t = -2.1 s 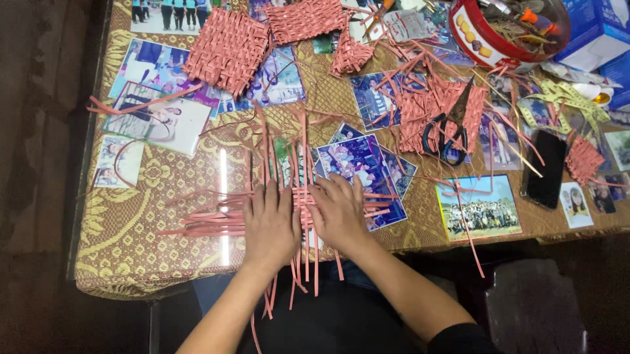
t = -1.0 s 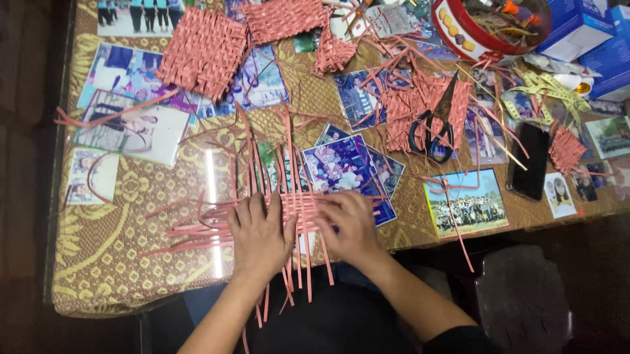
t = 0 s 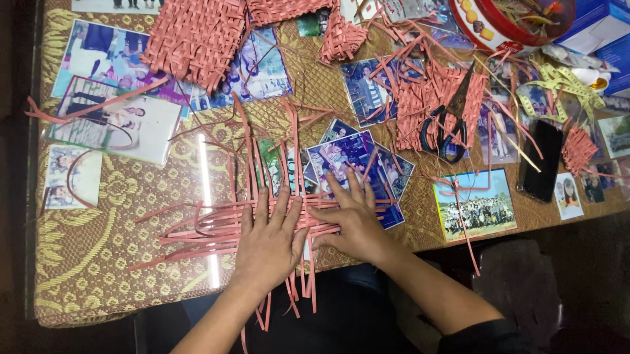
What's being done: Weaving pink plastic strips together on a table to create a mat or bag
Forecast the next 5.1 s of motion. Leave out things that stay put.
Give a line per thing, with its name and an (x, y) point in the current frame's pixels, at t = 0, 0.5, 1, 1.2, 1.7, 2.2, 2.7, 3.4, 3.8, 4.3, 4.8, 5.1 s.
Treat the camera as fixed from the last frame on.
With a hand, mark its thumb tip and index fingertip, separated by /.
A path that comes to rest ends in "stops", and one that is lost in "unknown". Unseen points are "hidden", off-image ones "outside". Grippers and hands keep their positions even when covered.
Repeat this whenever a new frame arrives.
partly woven pink strip mat: (276, 221) (282, 222) (286, 218) (282, 217) (279, 216) (275, 220) (271, 218) (280, 224) (278, 224) (279, 225) (293, 217) (294, 217)
left hand: (307, 231)/(299, 202) (310, 229)/(300, 200) (325, 230)/(337, 195) (323, 227)/(337, 192) (323, 223)/(323, 195) (314, 212)/(319, 195) (315, 210)/(319, 193) (297, 215)/(286, 195) (296, 218)/(286, 200) stops
right hand: (312, 248)/(309, 213) (319, 243)/(325, 216) (324, 237)/(332, 212) (324, 237)/(330, 212) (317, 238)/(321, 211) (322, 243)/(323, 219) (315, 245)/(318, 218) (318, 215)/(320, 202) (306, 216)/(309, 199) (310, 213)/(305, 196) (322, 217)/(318, 201) (491, 179)/(490, 169)

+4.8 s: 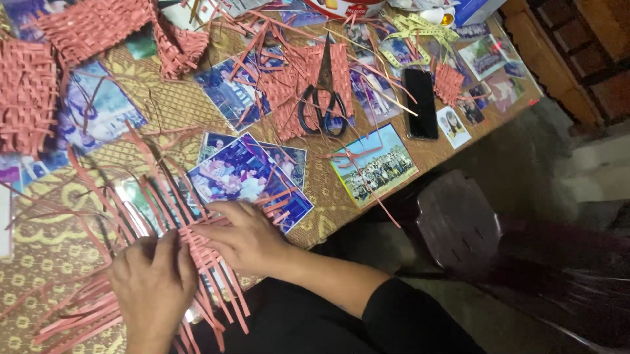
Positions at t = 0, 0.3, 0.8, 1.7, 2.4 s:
long pink plastic strip: hidden hidden (356, 135) (408, 76) (432, 91)
left hand: (186, 249)/(172, 231) (187, 250)/(172, 234) (184, 252)/(172, 240) (160, 255)/(158, 255) (130, 271)/(129, 269)
right hand: (208, 241)/(195, 228) (357, 142)/(353, 134) (367, 143)/(364, 136) (410, 70)/(445, 37) (419, 103)/(430, 89)

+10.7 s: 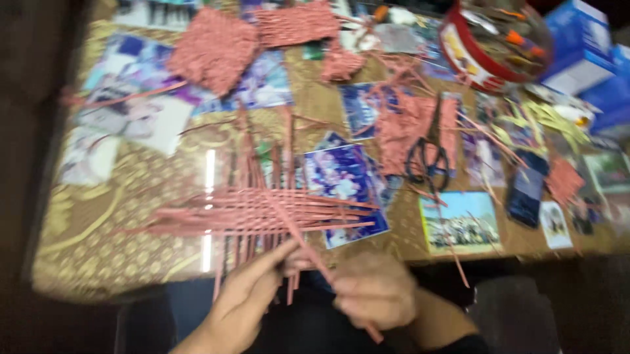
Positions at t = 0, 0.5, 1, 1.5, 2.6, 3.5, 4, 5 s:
partly woven pink strip mat: (266, 211) (266, 211) (266, 211) (266, 211) (281, 215) (272, 223) (265, 219) (262, 220)
long pink plastic strip: (313, 256) (257, 241) (307, 239) (527, 299) (545, 164) (497, 193) (352, 212) (315, 205)
left hand: (272, 276)/(295, 244) (234, 238)/(247, 226) (305, 217)/(307, 210) (298, 189)/(302, 181) (304, 194)/(298, 179) (293, 174)/(287, 167) (283, 179)/(279, 170) (285, 190)/(279, 175)
right hand: (358, 319)/(349, 303) (310, 344)/(312, 340) (345, 314)/(355, 338) (494, 307)/(486, 266) (549, 194)/(538, 177) (503, 206)/(510, 194) (363, 212)/(359, 215) (325, 200)/(323, 199)

